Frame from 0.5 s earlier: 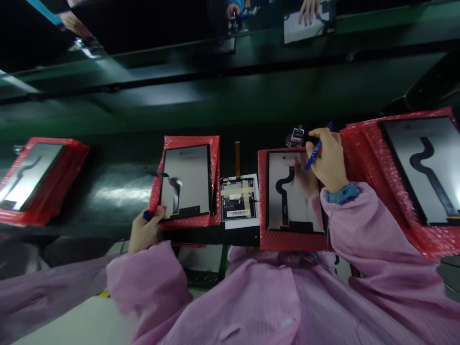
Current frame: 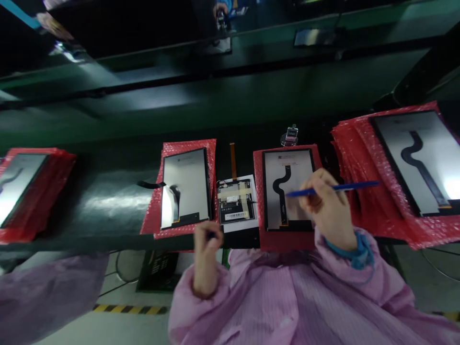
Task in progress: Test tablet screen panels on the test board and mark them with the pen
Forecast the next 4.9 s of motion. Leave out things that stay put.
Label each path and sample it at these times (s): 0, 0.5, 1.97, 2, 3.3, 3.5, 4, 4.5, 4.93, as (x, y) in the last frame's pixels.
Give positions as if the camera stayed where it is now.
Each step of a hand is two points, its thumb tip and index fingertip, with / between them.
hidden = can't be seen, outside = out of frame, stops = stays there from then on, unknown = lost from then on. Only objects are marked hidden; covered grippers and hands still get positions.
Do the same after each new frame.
blue pen: (332, 189) (300, 211) (326, 167) stops
blue pen cap: (209, 235) (279, 226) hidden hidden hidden hidden hidden hidden hidden
test board's orange flex cable: (233, 161) (233, 161) (233, 164) (231, 164) (252, 181) (253, 185) hidden hidden hidden
left hand: (211, 231)/(212, 235) (273, 230)/(282, 229) (236, 171)/(227, 150) (236, 170)/(226, 148) (256, 181)/(258, 186) (257, 184)/(255, 191) (257, 186)/(254, 193) (257, 186)/(255, 194) (261, 186)/(256, 192)
right hand: (313, 176)/(311, 192) (283, 201)/(286, 221) (275, 196)/(281, 166) (276, 196)/(281, 166) (266, 186)/(271, 193) (268, 185)/(271, 191) (266, 188)/(270, 194) stops

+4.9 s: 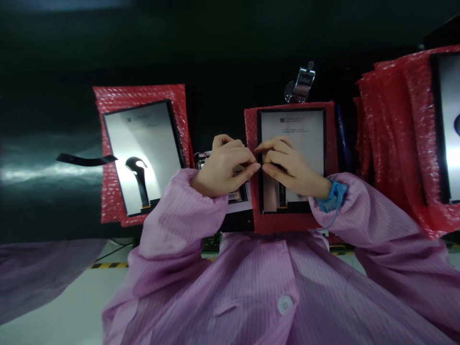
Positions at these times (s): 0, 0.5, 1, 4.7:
tablet screen panel with black flex cable: (293, 161) (293, 161) (293, 162) (253, 149)
left hand: (257, 163)/(251, 171) (256, 161)/(252, 161) (243, 196)/(244, 184) (214, 171)/(248, 154)
right hand: (263, 166)/(266, 172) (264, 169)/(263, 167) (325, 195)/(324, 183) (275, 189)/(272, 166)

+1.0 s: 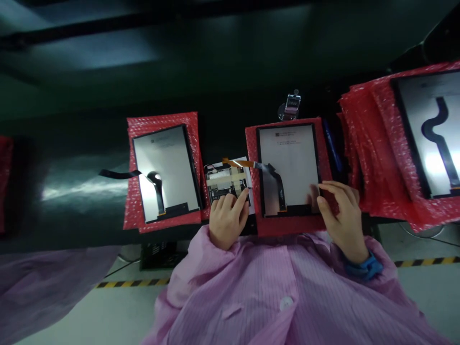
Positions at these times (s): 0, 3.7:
tablet screen panel with black flex cable: (290, 170) (253, 160)
left hand: (246, 202)/(246, 191) (220, 177)/(248, 164)
right hand: (319, 197)/(317, 186) (269, 188)/(265, 169)

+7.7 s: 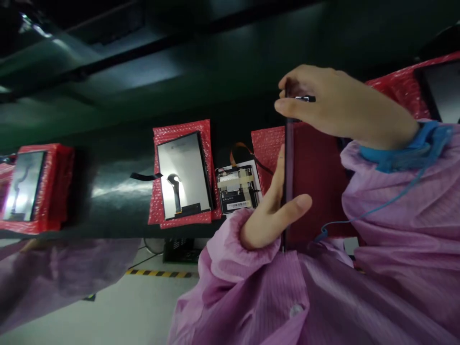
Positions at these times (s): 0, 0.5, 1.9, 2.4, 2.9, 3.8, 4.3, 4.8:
tablet screen panel with black flex cable: (288, 168) (303, 169) (278, 172) (290, 176) (308, 172) (338, 173) (317, 162) (322, 172)
test board's orange flex cable: (237, 147) (237, 147) (237, 147) (237, 147) (237, 147) (237, 147) (240, 168) (241, 174)
right hand: (274, 101)/(277, 95) (292, 104)/(294, 85) (272, 190)/(268, 146) (292, 101)/(287, 79) (298, 102)/(293, 83) (347, 131)/(349, 109) (344, 130)/(342, 108) (359, 134)/(356, 105)

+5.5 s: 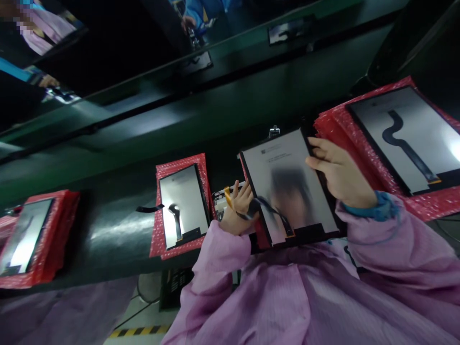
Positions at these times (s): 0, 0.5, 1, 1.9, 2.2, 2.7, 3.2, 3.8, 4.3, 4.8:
tablet screen panel with black flex cable: (288, 189) (284, 192) (280, 191) (280, 191) (282, 192) (284, 189) (265, 212) (85, 292) (114, 244) (172, 209)
red bubble wrap sleeve: (282, 196) (282, 196) (282, 196) (282, 196) (282, 194) (283, 191) (263, 208) (123, 283) (150, 247) (178, 212)
test board's orange flex cable: (230, 199) (233, 191) (236, 191) (240, 191) (223, 171) stops
left hand: (255, 206)/(262, 188) (237, 216)/(244, 213) (245, 191)/(248, 197) (235, 185)/(239, 188) (270, 214)/(253, 187) (281, 228)/(260, 196) (240, 233)/(241, 221) (63, 324)/(90, 295) (107, 259)/(122, 244) (159, 216)/(157, 214)
right hand: (305, 159)/(300, 142) (281, 177)/(280, 161) (253, 195)/(253, 197) (256, 187)/(258, 191) (290, 145)/(287, 143) (301, 130)/(297, 138) (289, 143)/(281, 147) (168, 233)/(172, 232) (178, 220)/(170, 200) unknown

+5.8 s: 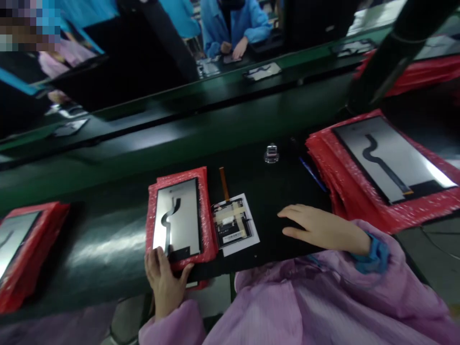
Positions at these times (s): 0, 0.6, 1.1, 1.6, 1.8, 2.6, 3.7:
left hand: (192, 255)/(161, 239) (202, 254)/(177, 241) (258, 258)/(259, 240) (277, 261)/(282, 246) (279, 264)/(284, 248) (135, 213)/(173, 196) unknown
right hand: (287, 233)/(280, 221) (272, 156)/(271, 140) (271, 159)/(275, 137) (279, 214)/(269, 204) (277, 278)/(238, 252) unknown

